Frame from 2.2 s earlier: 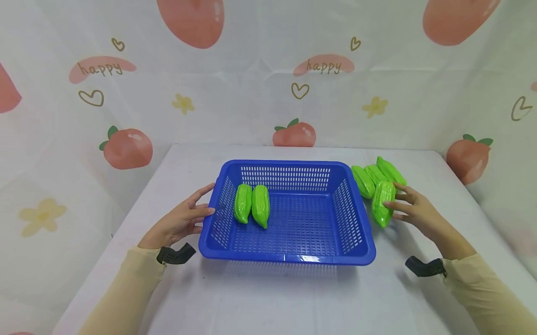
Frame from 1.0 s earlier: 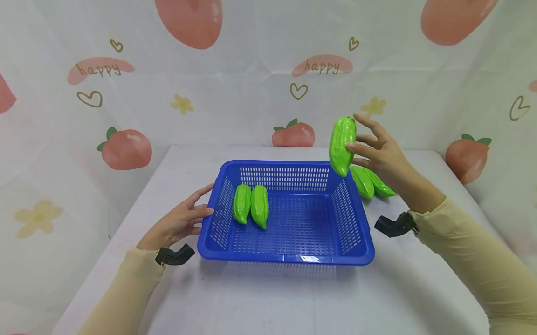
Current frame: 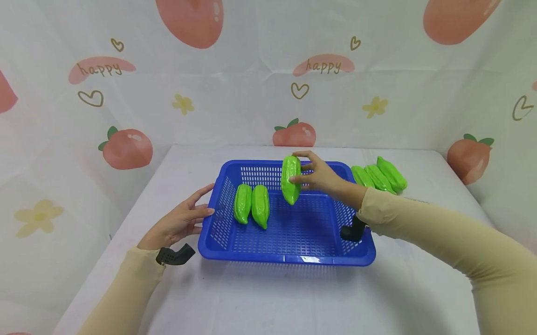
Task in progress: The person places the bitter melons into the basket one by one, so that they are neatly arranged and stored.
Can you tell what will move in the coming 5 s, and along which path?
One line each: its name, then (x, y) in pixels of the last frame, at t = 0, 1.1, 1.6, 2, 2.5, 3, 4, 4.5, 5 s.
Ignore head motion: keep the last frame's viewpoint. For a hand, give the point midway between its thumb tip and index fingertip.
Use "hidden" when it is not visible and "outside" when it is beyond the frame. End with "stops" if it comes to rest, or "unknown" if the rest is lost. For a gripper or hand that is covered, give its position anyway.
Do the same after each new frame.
green bitter melon: (291, 180) (279, 206) stops
right hand: (290, 167) (274, 195) stops

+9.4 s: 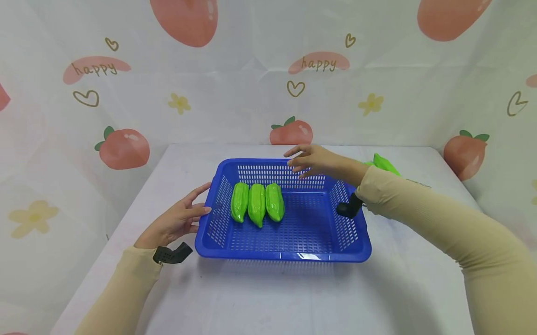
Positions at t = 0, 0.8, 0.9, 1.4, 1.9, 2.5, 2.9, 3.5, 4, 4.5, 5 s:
green bitter melon: (386, 165) (386, 165) (386, 165) (386, 165) (386, 165) (389, 171) (394, 172) (407, 157) (400, 138) (378, 141) (357, 144)
right hand: (286, 160) (359, 115) (367, 119) (392, 141) (398, 167) (393, 173) (400, 170) (419, 148) (414, 127) (392, 122) (363, 125)

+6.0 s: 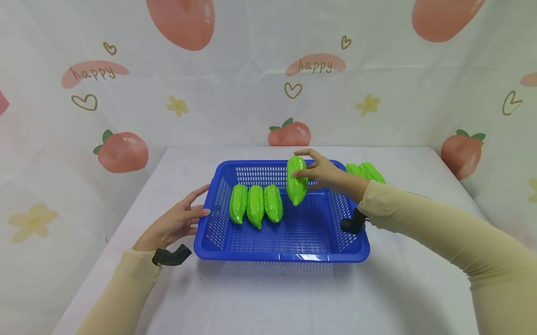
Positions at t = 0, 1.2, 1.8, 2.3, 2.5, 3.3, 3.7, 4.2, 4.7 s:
green bitter melon: (297, 180) (292, 202) stops
right hand: (293, 164) (285, 190) (284, 191) (282, 191) (282, 191) (283, 189) (286, 177) (315, 133) (368, 121)

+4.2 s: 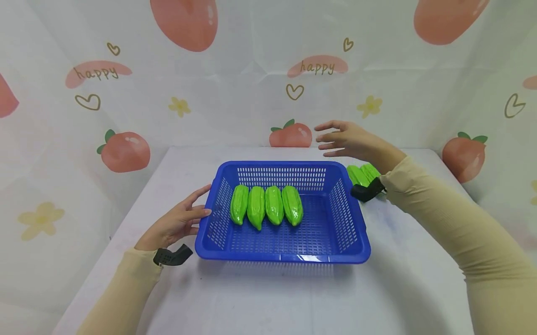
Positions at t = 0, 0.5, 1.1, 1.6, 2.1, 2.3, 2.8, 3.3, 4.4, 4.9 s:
green bitter melon: (371, 173) (371, 173) (371, 173) (376, 181) (382, 174) (384, 165) (374, 149) (350, 158) (312, 196) (310, 202)
right hand: (316, 134) (370, 123) (376, 156) (371, 169) (380, 162) (382, 151) (377, 132) (355, 141) (309, 181) (303, 188)

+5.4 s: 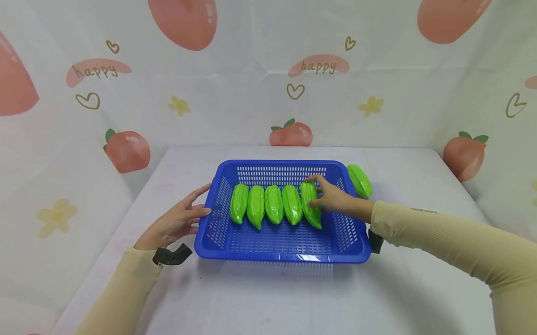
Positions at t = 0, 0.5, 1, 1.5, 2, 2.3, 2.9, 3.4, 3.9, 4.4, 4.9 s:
right hand: (305, 193) (304, 196) (304, 197) (305, 197) (305, 198) (306, 198) (305, 198) (305, 197) (305, 183) (318, 170) (344, 157)

